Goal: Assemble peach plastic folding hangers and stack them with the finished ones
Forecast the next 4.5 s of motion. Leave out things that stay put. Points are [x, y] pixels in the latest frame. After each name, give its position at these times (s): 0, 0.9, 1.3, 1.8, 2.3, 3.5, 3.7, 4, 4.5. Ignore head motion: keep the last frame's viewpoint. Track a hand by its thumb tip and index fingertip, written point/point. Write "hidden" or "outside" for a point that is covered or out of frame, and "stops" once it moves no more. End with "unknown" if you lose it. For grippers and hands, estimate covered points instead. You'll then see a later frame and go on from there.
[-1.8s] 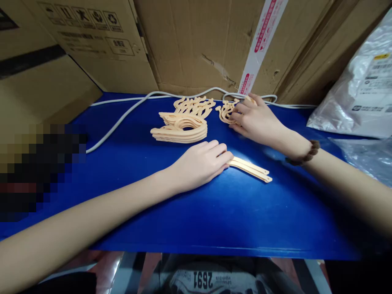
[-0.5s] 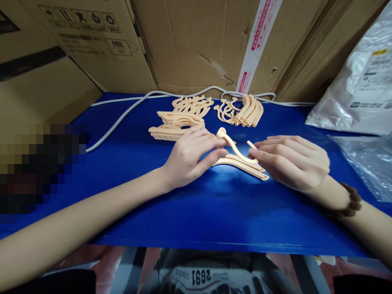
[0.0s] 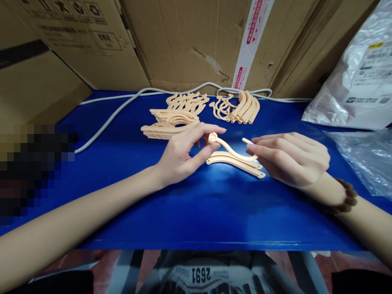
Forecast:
peach plastic hanger hook: [235, 154] [244, 158] [244, 154] [242, 150] [244, 143] stops
peach plastic hanger arm: [235, 163] [235, 163] [235, 163] [235, 163] [237, 169] [214, 142] [192, 155] [196, 155] [199, 155]
left hand: [218, 144]/[226, 133] [234, 176]/[223, 166] [233, 174]/[220, 168] [231, 167]/[219, 162] [223, 164]/[217, 159] [225, 143]/[216, 156] [224, 158]/[212, 162] [221, 161]/[214, 161] [222, 161]/[214, 161]
right hand: [257, 153]/[248, 151] [245, 151]/[234, 141] [247, 152]/[241, 159] [235, 162]/[233, 161] [236, 151]/[235, 151] [238, 147]/[238, 151] [237, 147]/[236, 150] [237, 150]/[237, 152] [236, 151]/[237, 154]

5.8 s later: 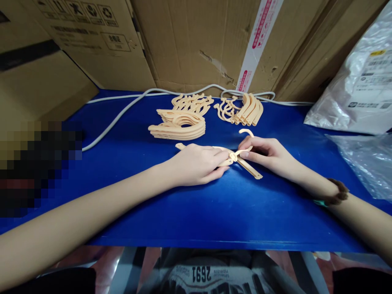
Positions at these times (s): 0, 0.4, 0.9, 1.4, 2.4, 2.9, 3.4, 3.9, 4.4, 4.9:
peach plastic hanger hook: [248, 145] [250, 142] [253, 143] [252, 150] [261, 146] [260, 149] [260, 151] [260, 154] stops
peach plastic hanger arm: [205, 158] [205, 157] [208, 153] [210, 156] [205, 160] [206, 160] [206, 162] [206, 163] stops
left hand: [227, 166]/[227, 161] [226, 164]/[223, 158] [230, 160]/[229, 152] [229, 169]/[234, 164] [227, 165]/[237, 154] [228, 167]/[236, 157] [228, 170]/[240, 158] [227, 170]/[239, 161] [228, 174]/[240, 166] [232, 172]/[244, 163]
right hand: [240, 156]/[239, 158] [242, 152]/[242, 158] [244, 152]/[245, 158] [247, 162]/[245, 167] [248, 158]/[250, 163] [245, 162]/[255, 169] [246, 164]/[258, 170] [244, 167]/[256, 172] [245, 170]/[257, 176] [244, 164]/[257, 173]

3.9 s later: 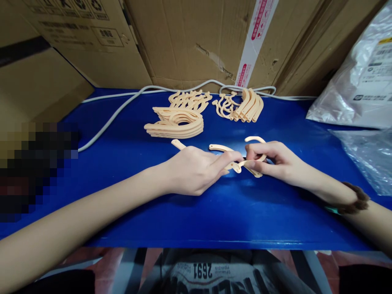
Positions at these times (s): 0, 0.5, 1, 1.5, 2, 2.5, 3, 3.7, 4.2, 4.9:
peach plastic hanger hook: [260, 151] [259, 155] [259, 152] [250, 136] [221, 124] [219, 126] [223, 129] [230, 139] stops
peach plastic hanger arm: [204, 162] [206, 164] [203, 165] [202, 161] [197, 169] [198, 169] [196, 170] [197, 174] stops
peach plastic hanger arm: [233, 152] [233, 152] [233, 152] [233, 152] [237, 153] [243, 161] [246, 164] [250, 158] [251, 156] [252, 160]
left hand: [226, 169]/[239, 159] [228, 173]/[240, 165] [231, 171]/[244, 161] [231, 157]/[224, 163] [228, 143]/[221, 153] [234, 146]/[225, 153] [229, 145]/[231, 151] [234, 151]/[221, 169] [233, 152]/[228, 165] [233, 154]/[227, 166]
right hand: [244, 165]/[257, 170] [245, 168]/[258, 174] [244, 162]/[258, 172] [243, 158]/[235, 143] [241, 159]/[232, 147] [244, 156]/[239, 158] [243, 158]/[240, 161] [236, 162]/[242, 161] [237, 160]/[243, 161] [235, 163]/[240, 162]

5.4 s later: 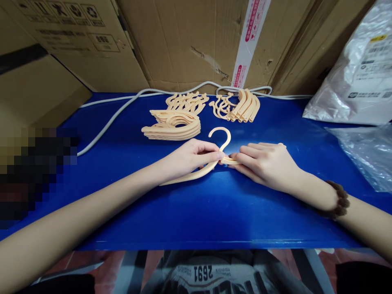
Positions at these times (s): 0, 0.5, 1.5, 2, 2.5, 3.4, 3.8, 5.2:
left hand: [229, 155]/[224, 165] [229, 155]/[224, 166] [229, 156]/[221, 166] [229, 152]/[220, 163] [226, 152]/[223, 164] [228, 162]/[225, 172] [227, 166]/[224, 174] [226, 165]/[224, 173]
right hand: [232, 164]/[237, 161] [232, 164]/[237, 161] [231, 167]/[230, 161] [230, 167]/[234, 163] [232, 166]/[231, 161] [234, 168]/[230, 159] [235, 169]/[229, 161] [232, 172]/[228, 165]

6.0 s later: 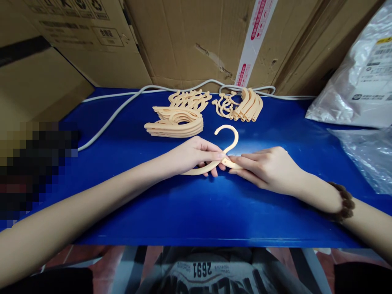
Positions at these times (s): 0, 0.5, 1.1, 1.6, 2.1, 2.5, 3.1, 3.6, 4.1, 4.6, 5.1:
peach plastic hanger arm: [251, 166] [255, 160] [254, 161] [254, 162] [254, 162] [254, 161] [255, 160] [254, 158] [254, 159] [253, 161] [253, 163]
right hand: [234, 171]/[231, 163] [241, 163]/[231, 155] [238, 164]/[234, 157] [237, 165]/[234, 158] [235, 164]/[235, 160] [234, 164]/[234, 159] [235, 163]/[230, 156] [238, 161]/[237, 158] [236, 163]/[238, 159] [234, 166]/[238, 162] [234, 169]/[236, 164]

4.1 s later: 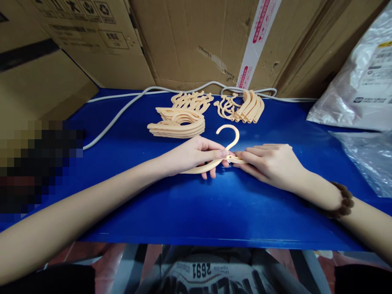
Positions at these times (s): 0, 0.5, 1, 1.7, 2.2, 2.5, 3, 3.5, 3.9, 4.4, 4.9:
left hand: [231, 154]/[230, 166] [231, 157]/[227, 172] [234, 161]/[229, 172] [232, 158]/[231, 168] [229, 158]/[234, 166] [233, 158]/[229, 171] [231, 160]/[228, 171] [233, 163]/[228, 173] stops
right hand: [237, 163]/[239, 160] [235, 167]/[239, 163] [235, 169]/[237, 165] [235, 171]/[235, 165] [242, 161]/[237, 156] [237, 165]/[237, 158] [235, 170]/[235, 161] [235, 171]/[234, 164] [235, 171]/[237, 166] [235, 172]/[235, 166] [235, 174]/[233, 166]

